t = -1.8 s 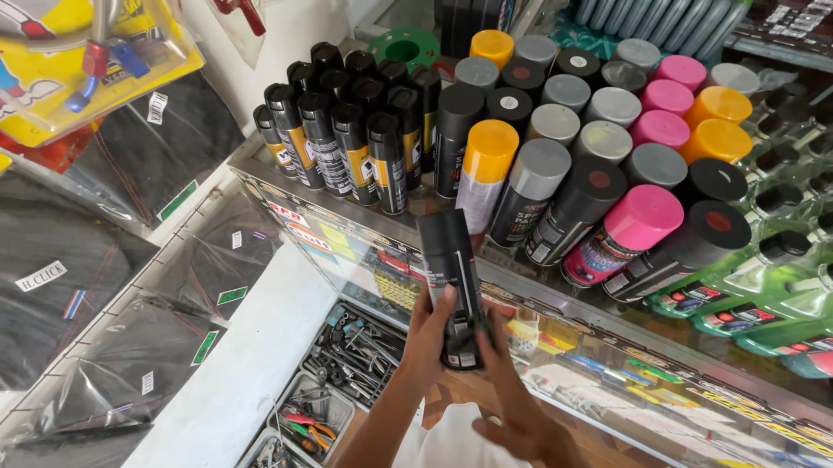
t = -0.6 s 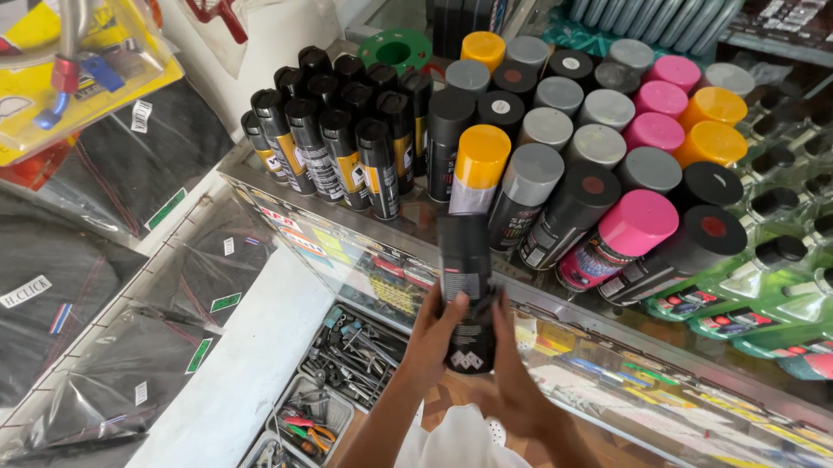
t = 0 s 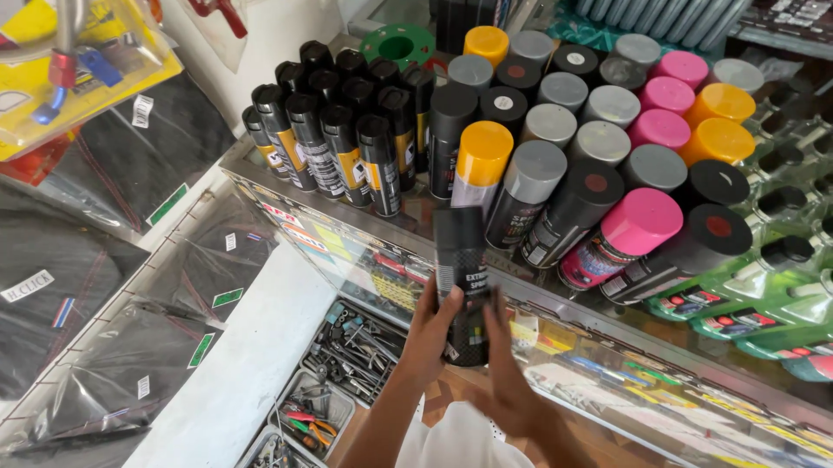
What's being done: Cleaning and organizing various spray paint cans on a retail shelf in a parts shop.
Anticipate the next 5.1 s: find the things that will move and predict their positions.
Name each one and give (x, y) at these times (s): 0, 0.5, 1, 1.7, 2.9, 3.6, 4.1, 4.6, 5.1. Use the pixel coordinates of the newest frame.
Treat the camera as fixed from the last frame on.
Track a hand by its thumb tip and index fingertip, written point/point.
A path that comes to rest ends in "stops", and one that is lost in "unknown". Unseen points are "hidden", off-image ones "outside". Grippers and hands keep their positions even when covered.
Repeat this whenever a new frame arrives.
black spray can with white cap sticker: (463, 286) (471, 285) (461, 273) (467, 283) (430, 274) (467, 276) (473, 288) (498, 322) (488, 342)
small dark wiping cloth: (491, 308) (478, 345) (474, 330) (475, 343) (479, 343) (471, 379) (545, 324) (520, 318) (494, 312)
left hand: (457, 295)/(452, 269) (463, 292)/(468, 270) (452, 285)/(457, 265) (461, 295)/(452, 266) (453, 286)/(439, 271) (500, 314)/(481, 276) (502, 325)/(478, 275) (510, 360)/(479, 290) (503, 368)/(489, 310)
right hand: (465, 386)/(482, 303) (470, 411)/(484, 331) (460, 404)/(464, 328) (471, 418)/(477, 336) (488, 404)/(481, 308) (531, 382)/(473, 329) (574, 375)/(546, 304) (511, 304)/(511, 262) (472, 317)/(497, 296)

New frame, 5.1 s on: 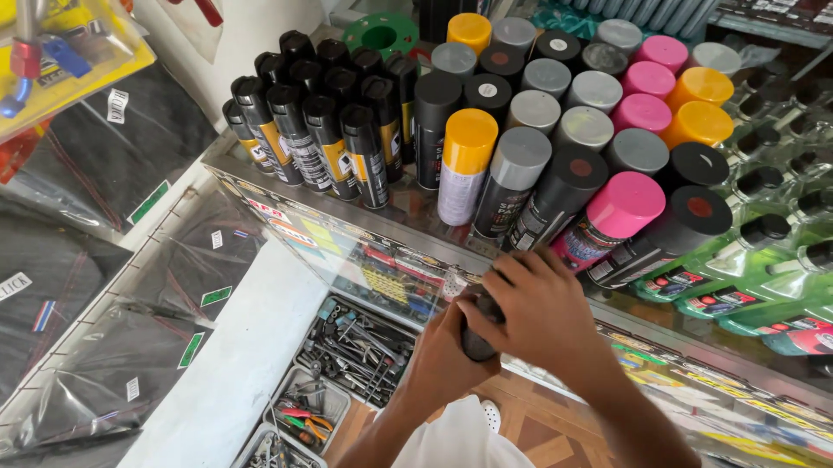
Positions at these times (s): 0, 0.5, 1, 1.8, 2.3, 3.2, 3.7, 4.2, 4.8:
black spray can with white cap sticker: (480, 331) (463, 303) (463, 323) (440, 292) (432, 218) (409, 174) (409, 171) stops
black spray paint can with plain cap: (433, 127) (433, 127) (433, 127) (433, 127) (433, 127) (433, 127) (433, 127) (433, 127) (427, 103)
small dark wiping cloth: (485, 302) (491, 312) (488, 293) (484, 252) (468, 194) (408, 129) (408, 129) (425, 79) (422, 90)
left hand: (495, 357)/(480, 300) (476, 348)/(459, 287) (475, 368)/(465, 306) (420, 335)/(475, 301) (441, 297)/(408, 215) (420, 223)/(382, 179) (415, 221)/(384, 184) stops
right hand: (464, 308)/(488, 286) (487, 335)/(484, 267) (470, 314)/(479, 262) (444, 306)/(429, 211) (391, 233)/(442, 143) (413, 166)/(402, 117) (409, 164)/(407, 114) (446, 99)/(416, 64) (440, 126)/(424, 77)

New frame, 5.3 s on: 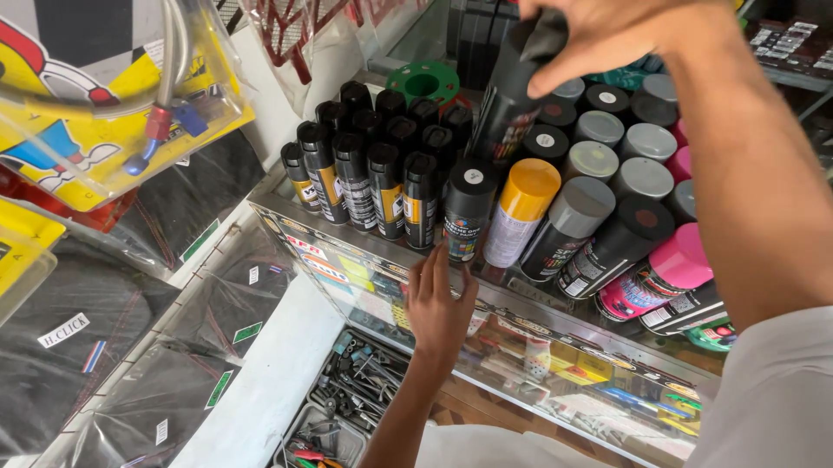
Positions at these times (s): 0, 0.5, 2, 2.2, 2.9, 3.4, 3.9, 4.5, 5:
black spray paint can with plain cap: (512, 94) (677, 139) (557, 359) (541, 344) (537, 326) (551, 319) (577, 323) (579, 330) (568, 324)
small dark wiping cloth: (547, 34) (760, 65) (572, 333) (574, 365) (555, 364) (560, 386) (585, 373) (587, 370) (582, 377)
left hand: (463, 268)/(443, 242) (576, 231)/(543, 120) (539, 382)/(530, 347) (537, 367)/(531, 340) (513, 333)/(520, 303) (520, 325)/(530, 302) (564, 338)/(564, 304) (561, 342)/(555, 309) (555, 344)/(543, 307)
right hand: (543, 89)/(532, 34) (670, 186)/(651, 105) (572, 392)/(562, 332) (573, 443)/(556, 355) (538, 464)/(555, 374) (531, 454)/(549, 376) (545, 446)/(579, 372) (555, 427)/(589, 341) (564, 439)/(589, 351)

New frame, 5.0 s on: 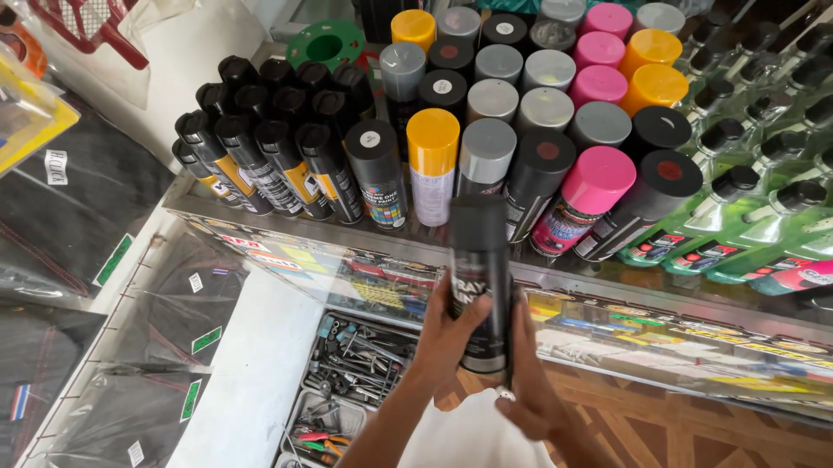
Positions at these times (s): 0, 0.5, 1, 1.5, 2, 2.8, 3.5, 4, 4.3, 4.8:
black spray paint can with plain cap: (480, 283) (487, 285) (481, 285) (487, 287) (473, 290) (479, 306) (495, 311) (485, 290) (533, 317) (523, 312)
small dark wiping cloth: (510, 331) (514, 332) (502, 357) (498, 376) (493, 350) (501, 371) (513, 373) (505, 391) (572, 322) (595, 363)
left hand: (484, 302)/(475, 265) (481, 305)/(473, 270) (467, 296)/(471, 269) (457, 292)/(469, 266) (448, 297)/(459, 273) (487, 324)/(473, 286) (502, 333)/(490, 295) (455, 306)/(459, 278) (491, 320)/(496, 298) (511, 330)/(508, 291)
right hand: (498, 395)/(515, 304) (495, 382)/(519, 293) (487, 403)/(516, 315) (481, 423)/(515, 334) (485, 366)/(498, 317) (489, 409)/(507, 338) (499, 396)/(514, 339) (488, 398)/(512, 344) (543, 380)/(571, 274) (513, 397)/(559, 313)

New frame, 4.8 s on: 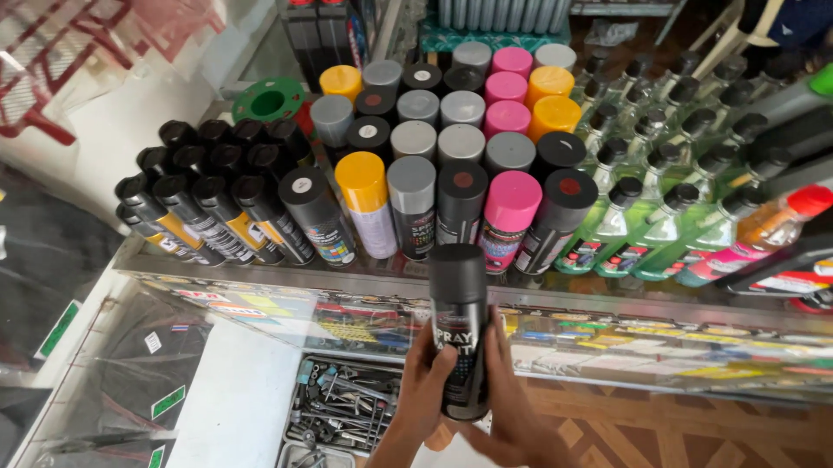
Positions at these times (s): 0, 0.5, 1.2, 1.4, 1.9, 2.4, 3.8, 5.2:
black spray paint can with plain cap: (459, 331) (531, 334) (548, 333) (516, 334) (452, 334) (367, 322) (382, 326) (456, 335)
small dark wiping cloth: (516, 372) (543, 406) (542, 402) (535, 407) (478, 391) (420, 374) (459, 384) (470, 327)
left hand: (451, 351)/(448, 314) (526, 388)/(532, 336) (531, 360)/(538, 316) (517, 370)/(511, 315) (466, 363)/(451, 313) (401, 332)/(382, 321) (427, 345)/(394, 311) (479, 382)/(465, 325)
right hand: (456, 417)/(487, 328) (501, 442)/(572, 371) (508, 456)/(558, 386) (509, 448)/(550, 350) (468, 421)/(478, 315) (436, 445)/(421, 336) (510, 398)/(450, 362) (451, 394)/(481, 301)

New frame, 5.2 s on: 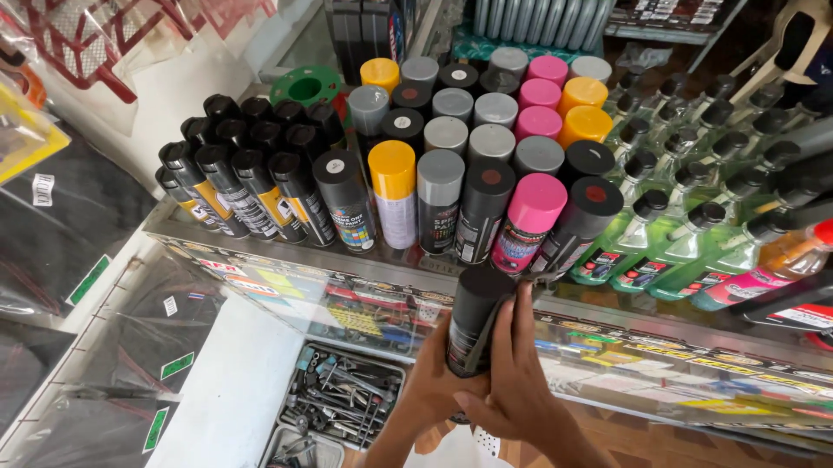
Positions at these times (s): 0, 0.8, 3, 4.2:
black spray paint can with plain cap: (474, 331) (461, 333) (322, 11) (321, 78)
small dark wiping cloth: (489, 325) (487, 304) hidden hidden
left hand: (491, 380)/(482, 325) (481, 376)/(461, 317) (355, 69)/(314, 12) (341, 106)/(323, 80)
right hand: (464, 387)/(502, 301) (464, 328)/(467, 273) outside (333, 46)/(302, 29)

